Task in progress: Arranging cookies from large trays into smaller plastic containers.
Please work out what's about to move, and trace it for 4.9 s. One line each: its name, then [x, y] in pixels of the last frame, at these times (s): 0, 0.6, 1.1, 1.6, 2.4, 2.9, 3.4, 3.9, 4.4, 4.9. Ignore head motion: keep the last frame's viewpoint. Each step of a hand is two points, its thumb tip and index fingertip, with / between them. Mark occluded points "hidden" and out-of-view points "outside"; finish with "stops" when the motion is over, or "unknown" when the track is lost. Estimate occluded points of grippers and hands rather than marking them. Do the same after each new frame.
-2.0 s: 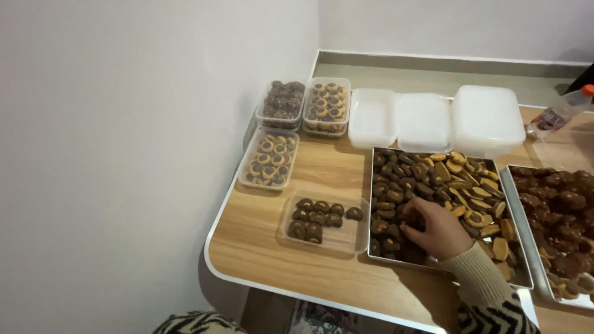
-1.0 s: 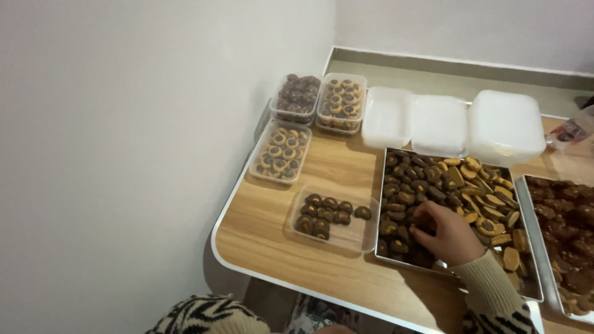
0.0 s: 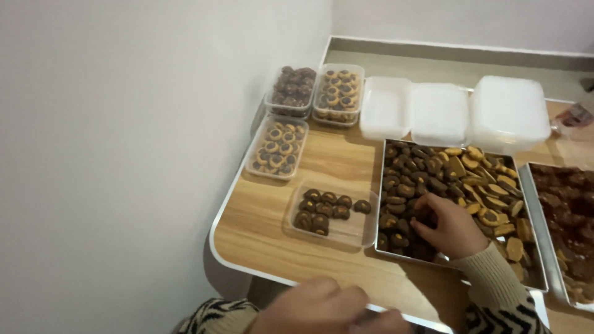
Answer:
chocolate cookie with nut topping: hidden [413, 208] [409, 213] [409, 208] [420, 211] [409, 203] [348, 215] [341, 225] [341, 228] [340, 230]
left hand: [367, 317]/[354, 306] [326, 173]/[322, 170] [325, 167]/[322, 167] stops
right hand: [415, 225]/[416, 208] [416, 215]/[412, 198] [412, 223]/[413, 202] [409, 220]/[414, 198] [420, 219]/[423, 200] [405, 212]/[414, 196] [348, 226]/[347, 215] [339, 231]/[340, 223] [341, 234]/[347, 227] [342, 236]/[345, 226]

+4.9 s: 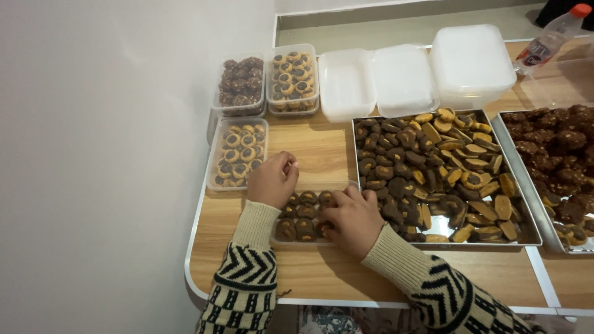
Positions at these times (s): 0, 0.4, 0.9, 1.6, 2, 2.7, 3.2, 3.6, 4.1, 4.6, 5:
chocolate cookie with nut topping: hidden hidden hidden hidden [409, 209] [423, 181] [429, 168] [437, 164] [367, 190] [336, 216] [337, 220]
right hand: [327, 234]/[328, 223] [328, 228]/[332, 218] [329, 227]/[333, 209] [422, 203]/[422, 192] [408, 225]/[408, 207] [425, 196]/[420, 162] [428, 184]/[435, 154] [432, 180]/[442, 148] [372, 201]/[369, 183] [337, 229]/[332, 217] [338, 229]/[335, 220]

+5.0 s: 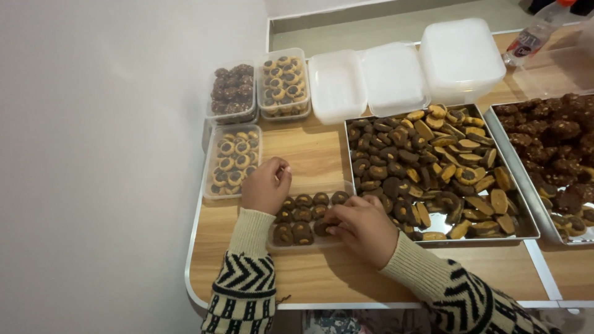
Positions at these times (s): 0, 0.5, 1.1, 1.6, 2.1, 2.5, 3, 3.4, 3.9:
chocolate cookie with nut topping: [330, 222] [415, 172] [419, 193] hidden hidden hidden hidden hidden hidden
right hand: [332, 231]/[328, 222] [420, 178]/[416, 163] [424, 196]/[421, 190] [435, 191]/[435, 176] [450, 179]/[435, 169] [455, 190]/[453, 185] [442, 209]/[441, 200] [431, 180]/[426, 167] [428, 179]/[421, 164]

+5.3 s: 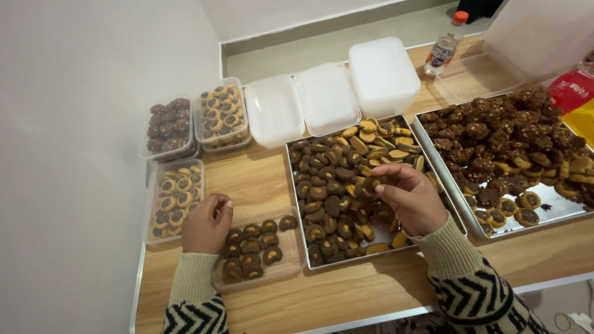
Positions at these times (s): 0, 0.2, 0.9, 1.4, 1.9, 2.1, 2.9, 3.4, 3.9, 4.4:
chocolate cookie with nut topping: [373, 185] [373, 185] [372, 184] [368, 185] [368, 185] [368, 184] [368, 186] [367, 186] [363, 190] [294, 226]
right hand: [375, 191]/[374, 170] [375, 192]/[375, 171] [371, 192]/[374, 169] [369, 192]/[375, 170] [368, 193]/[376, 172] [368, 193]/[377, 174] [369, 195]/[375, 174] [368, 196]/[377, 176] [365, 197]/[370, 183] [296, 231]/[293, 222]

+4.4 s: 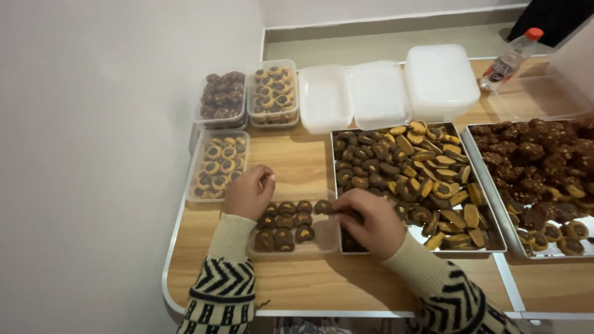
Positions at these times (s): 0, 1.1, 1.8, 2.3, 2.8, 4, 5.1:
chocolate cookie with nut topping: [334, 212] [304, 233] [302, 243] [303, 244] [302, 244] stops
right hand: [335, 217]/[334, 208] [305, 236]/[304, 232] [308, 249]/[307, 242] [306, 237]/[308, 230] [305, 240]/[308, 235] [409, 175]/[406, 167] [385, 208]/[383, 188]

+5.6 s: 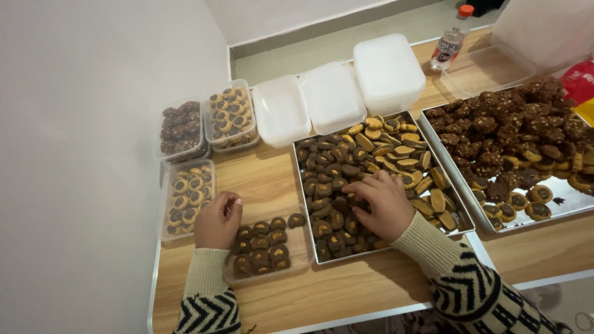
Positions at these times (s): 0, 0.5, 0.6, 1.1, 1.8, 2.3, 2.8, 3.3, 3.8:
chocolate cookie with nut topping: [353, 199] [355, 200] [354, 198] [365, 182] [361, 184] stops
right hand: [355, 211]/[348, 193] [360, 209]/[351, 195] [359, 208]/[350, 193] [370, 192]/[362, 168] [363, 190]/[358, 166] stops

